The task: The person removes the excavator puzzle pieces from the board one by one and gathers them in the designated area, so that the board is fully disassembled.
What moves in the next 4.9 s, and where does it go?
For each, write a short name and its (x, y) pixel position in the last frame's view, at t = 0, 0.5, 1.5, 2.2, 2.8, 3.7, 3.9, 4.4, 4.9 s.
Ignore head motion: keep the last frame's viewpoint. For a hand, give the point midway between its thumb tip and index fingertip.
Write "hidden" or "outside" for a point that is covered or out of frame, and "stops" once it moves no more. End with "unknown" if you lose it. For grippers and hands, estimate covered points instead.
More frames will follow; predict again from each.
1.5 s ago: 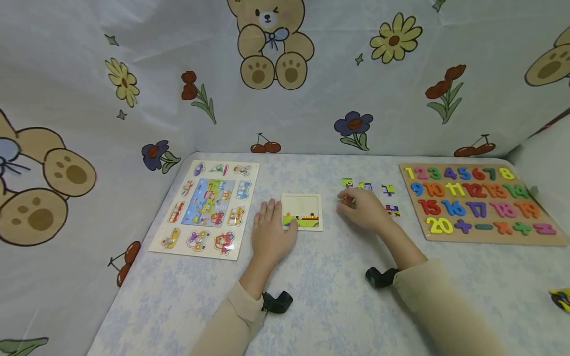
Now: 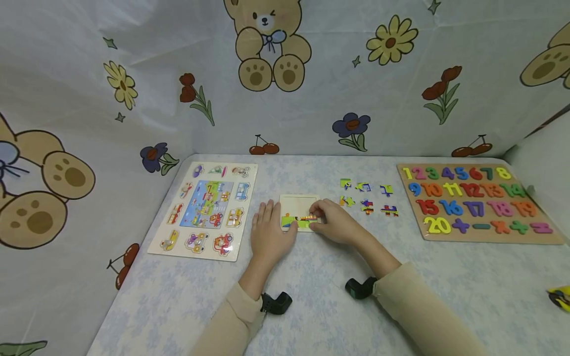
green jigsaw corner piece with red stripe: (310, 222) (318, 221) (396, 233) stops
green jigsaw edge piece with red top: (297, 222) (297, 222) (297, 222) (297, 222) (297, 222) (297, 222) (297, 223) (300, 220) (341, 219)
right hand: (313, 221) (321, 218) (400, 230) (400, 229) (357, 217) (304, 224) (303, 224) (308, 219) (347, 219)

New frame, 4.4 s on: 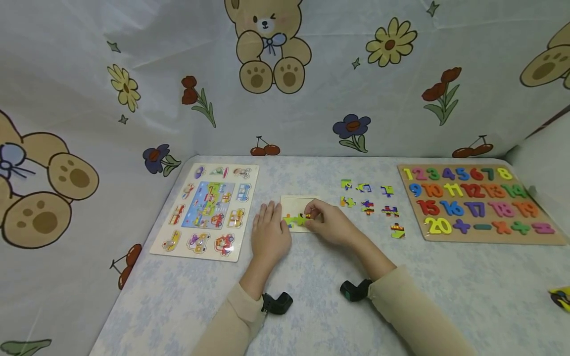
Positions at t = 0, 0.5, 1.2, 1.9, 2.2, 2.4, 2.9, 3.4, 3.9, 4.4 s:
green jigsaw edge piece with red top: (301, 221) (342, 220) (366, 221) stops
right hand: (309, 220) (348, 219) (374, 221) (372, 223) (371, 219) (369, 215) (347, 208) (307, 215) (292, 219) (292, 220)

